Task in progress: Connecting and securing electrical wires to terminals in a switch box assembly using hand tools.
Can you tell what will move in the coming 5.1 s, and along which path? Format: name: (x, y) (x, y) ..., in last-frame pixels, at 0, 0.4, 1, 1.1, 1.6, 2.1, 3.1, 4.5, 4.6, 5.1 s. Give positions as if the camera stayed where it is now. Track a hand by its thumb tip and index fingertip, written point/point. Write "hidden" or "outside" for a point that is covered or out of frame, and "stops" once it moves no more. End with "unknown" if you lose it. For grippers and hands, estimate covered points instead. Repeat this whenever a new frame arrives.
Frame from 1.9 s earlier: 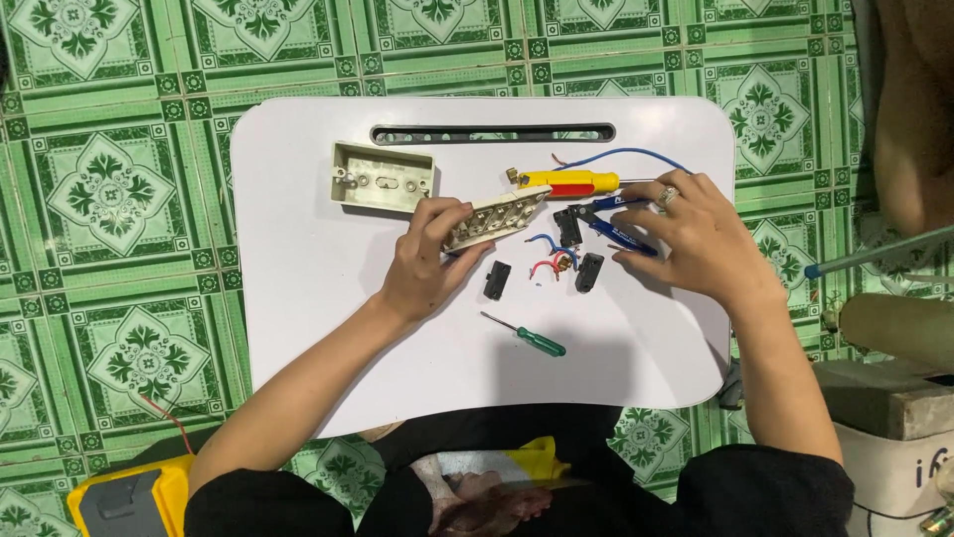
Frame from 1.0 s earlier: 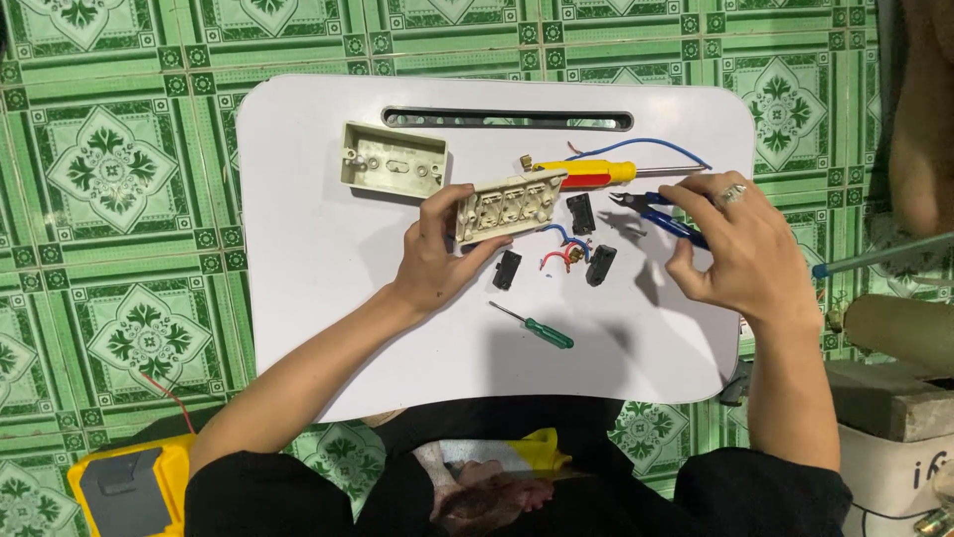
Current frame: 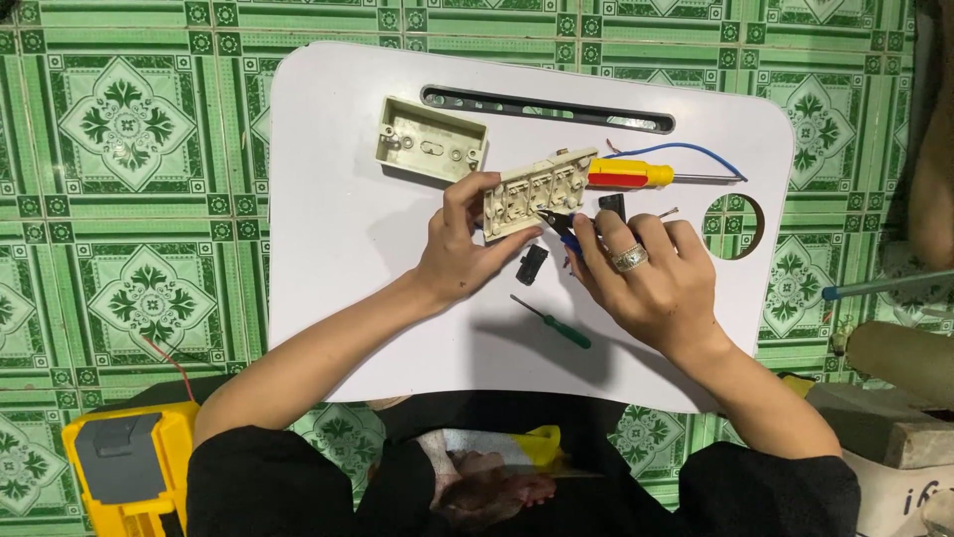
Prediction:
blue-handled wire cutters: (574, 236) (574, 235) (566, 231) (567, 230) (614, 239) (603, 247) (613, 244) (576, 249) (576, 250) (591, 245)
left hand: (536, 228)/(495, 179) (534, 229)/(500, 184) (534, 228)/(501, 189) (534, 229)/(500, 188) (545, 221)/(508, 159) (536, 235)/(541, 217) (526, 217)/(536, 219) (525, 221)/(535, 221) (523, 218)/(533, 218) (529, 218)/(532, 198)
right hand: (578, 234)/(583, 219) (580, 232)/(583, 218) (577, 222)/(583, 227) (579, 225)/(585, 225) (599, 235)/(615, 219) (596, 246)/(604, 228) (593, 242)/(607, 209) (557, 254)/(572, 216) (557, 254)/(572, 219) (569, 246)/(585, 213)

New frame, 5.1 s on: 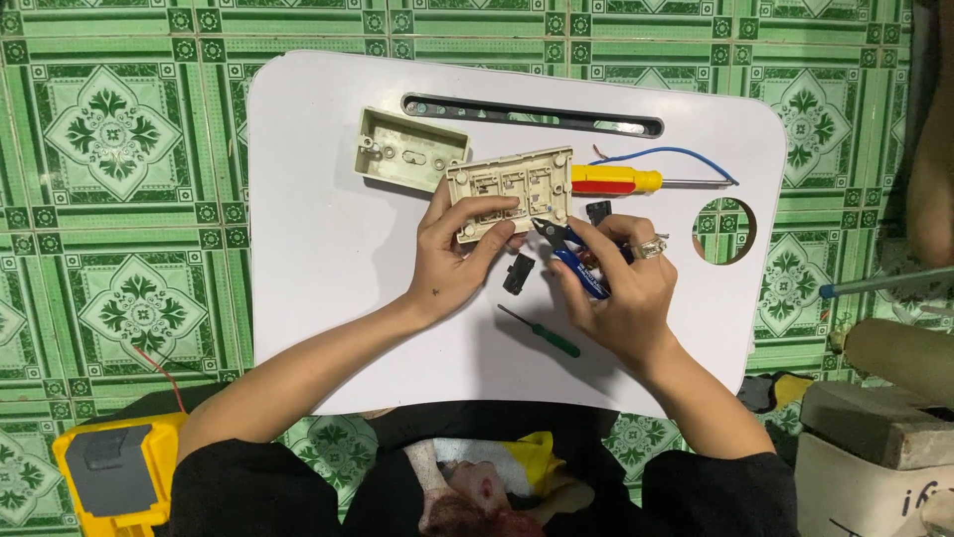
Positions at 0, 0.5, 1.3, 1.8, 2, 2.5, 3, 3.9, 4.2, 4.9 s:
cream socket faceplate: (510, 192) (514, 196) (510, 199) (510, 207) (505, 201) (507, 207) (522, 224) (529, 227) stops
blue-handled wire cutters: (575, 252) (566, 250) (562, 251) (558, 257) (569, 262) (618, 248) (622, 225) (614, 224) stops
left hand: (513, 226)/(516, 206) (522, 231)/(511, 198) (520, 229)/(500, 192) (515, 223)/(492, 198) (508, 216)/(487, 191) (511, 221)/(491, 197) (524, 238)/(504, 226) (525, 247)/(510, 227) (523, 244)/(510, 224) (528, 247)/(521, 229)
right hand: (553, 254)/(570, 220) (549, 248)/(565, 220) (549, 248)/(563, 218) (543, 258)/(558, 223) (556, 263)/(573, 228) (601, 251)/(626, 208) (562, 257)/(596, 213) (551, 244)/(592, 220) (550, 248)/(583, 214) (560, 247)/(592, 213)

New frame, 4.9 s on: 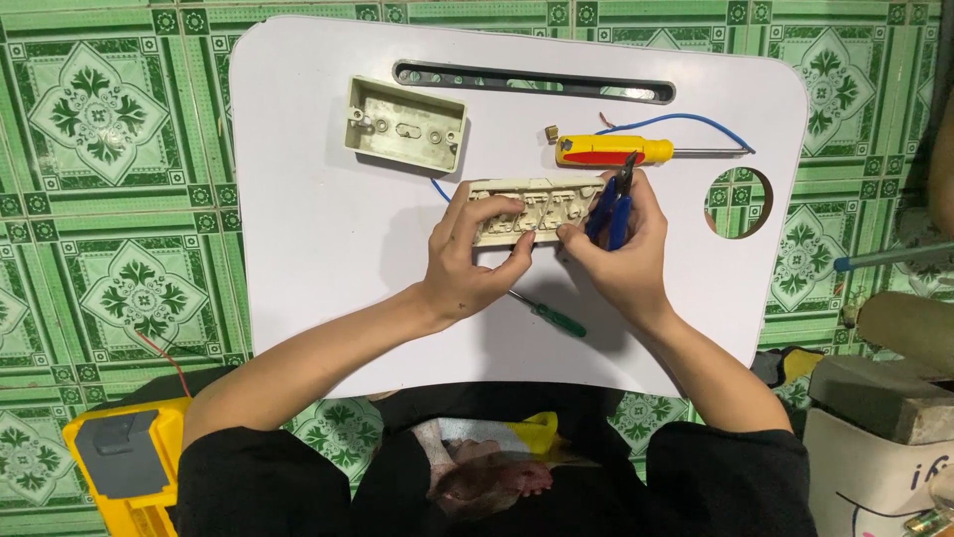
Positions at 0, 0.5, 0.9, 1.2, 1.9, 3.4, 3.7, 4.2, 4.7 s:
cream socket faceplate: (532, 210) (531, 205) (520, 194) (515, 185) (500, 180) stops
blue-handled wire cutters: (616, 201) (617, 199) (631, 199) (585, 224) (558, 231) (655, 223) (716, 209) (632, 202) (565, 233)
left hand: (527, 229)/(519, 211) (527, 225)/(513, 201) (524, 217)/(509, 180) (516, 217)/(508, 165) (520, 215)/(486, 164) (524, 210)/(480, 177) (517, 211)/(477, 169) (511, 212)/(471, 160) (524, 213)/(479, 177)
right hand: (561, 228)/(595, 191) (549, 229)/(585, 193) (579, 204)/(609, 171) (567, 216)/(570, 189) (537, 234)/(564, 196) (641, 222)/(656, 189) (696, 207)/(744, 171) (621, 205)/(648, 164) (555, 222)/(566, 199)

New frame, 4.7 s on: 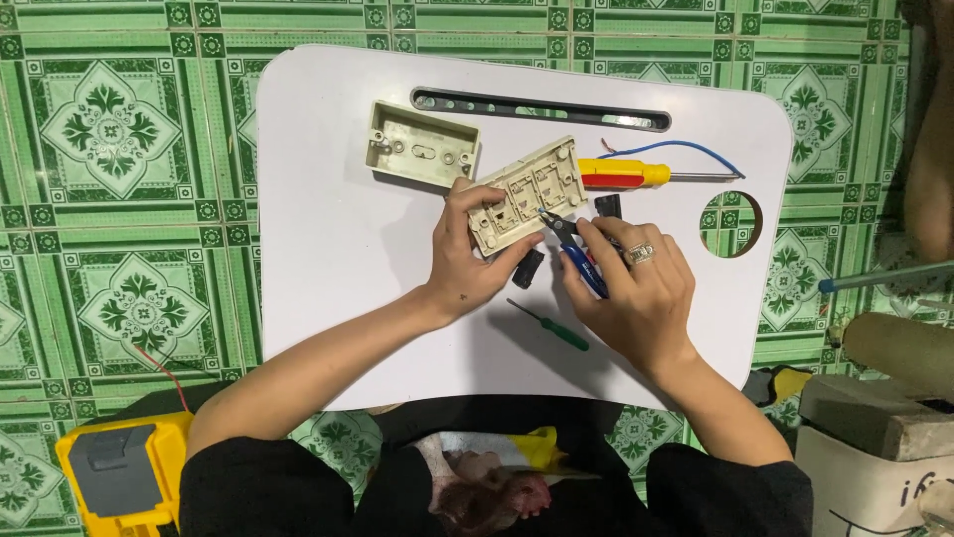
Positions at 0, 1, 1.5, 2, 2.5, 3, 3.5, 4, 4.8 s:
cream socket faceplate: (522, 195) (522, 200) (520, 187) (518, 186) (529, 191) (533, 194) (536, 182) (535, 221) (516, 249)
blue-handled wire cutters: (578, 251) (577, 250) (616, 248) (661, 185) (580, 252) (569, 254) (678, 230) (712, 247) (693, 250)
left hand: (540, 232)/(500, 199) (537, 232)/(510, 208) (538, 225)/(498, 188) (534, 222)/(495, 184) (540, 233)/(500, 187) (537, 236)/(505, 190) (519, 227)/(508, 181) (492, 243)/(503, 225) (486, 260)/(517, 244)
right hand: (568, 241)/(580, 220) (565, 243)/(575, 223) (595, 237)/(616, 216) (644, 178)/(671, 157) (572, 246)/(578, 232) (558, 251)/(566, 234) (666, 227)/(692, 202) (700, 245)/(724, 226) (679, 249)/(705, 231)

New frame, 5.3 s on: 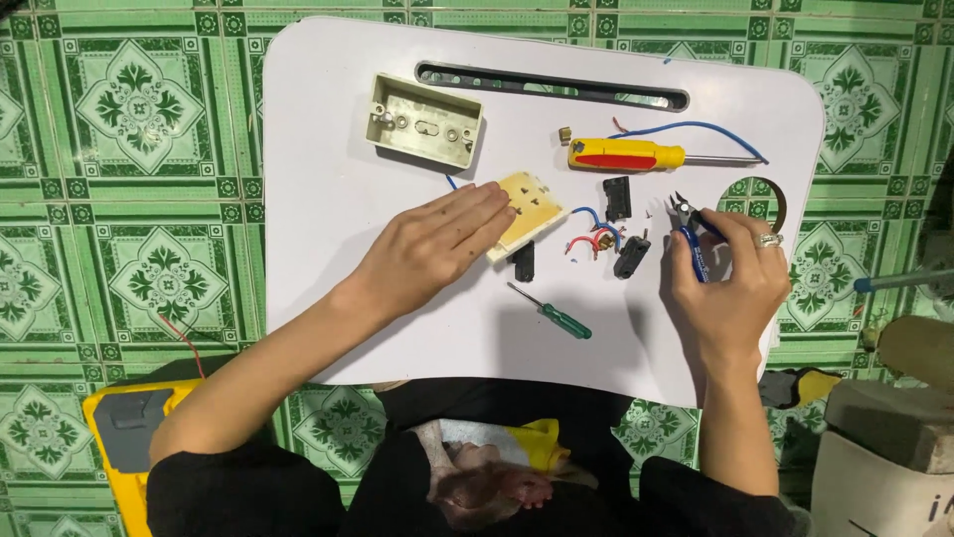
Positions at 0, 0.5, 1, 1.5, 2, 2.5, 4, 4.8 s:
cream socket faceplate: (516, 215) (514, 211) (492, 145) (491, 128) (502, 129) (512, 158) (527, 177) (523, 172)
blue-handled wire cutters: (693, 233) (694, 234) (692, 229) (691, 227) (679, 232) (675, 227) (594, 240) (559, 238)
left hand: (480, 231)/(511, 212) (486, 207)/(506, 193) (466, 185)/(434, 84) (467, 198)/(436, 96) (501, 214)/(456, 105) (511, 220)/(474, 130) (521, 237)/(491, 142) (518, 230)/(491, 137)
right hand: (680, 236)/(706, 214) (677, 228)/(704, 215) (673, 227)/(700, 212) (675, 233)/(700, 211) (662, 233)/(689, 209) (658, 242)/(701, 203) (616, 247)/(634, 246) (577, 253)/(593, 253)

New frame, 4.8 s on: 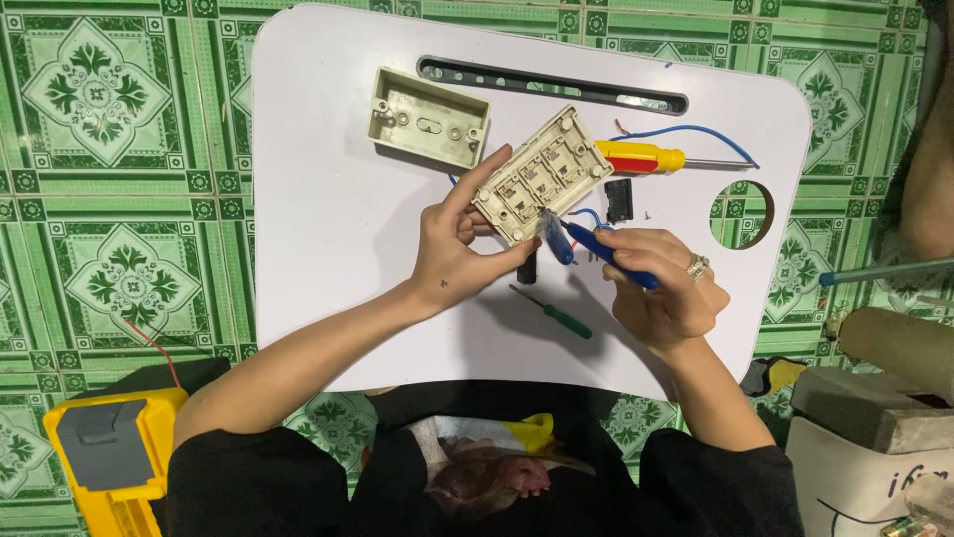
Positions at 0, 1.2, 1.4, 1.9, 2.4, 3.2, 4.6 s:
cream socket faceplate: (541, 176) (514, 195) stops
blue-handled wire cutters: (583, 243) (575, 229) (567, 236) (572, 239) (525, 243) (549, 239) (548, 210)
left hand: (535, 234)/(510, 141) (472, 274)/(431, 179) (220, 188)/(222, 188) (243, 99)/(258, 112) (249, 207)/(269, 229) (497, 252)/(494, 190) (503, 253)/(494, 191)
right hand: (603, 259)/(617, 257) (588, 245)/(609, 238) (580, 252)/(601, 242) (583, 248)/(591, 239) (552, 255)/(552, 257) (570, 237)/(576, 241) (560, 242)/(584, 218)

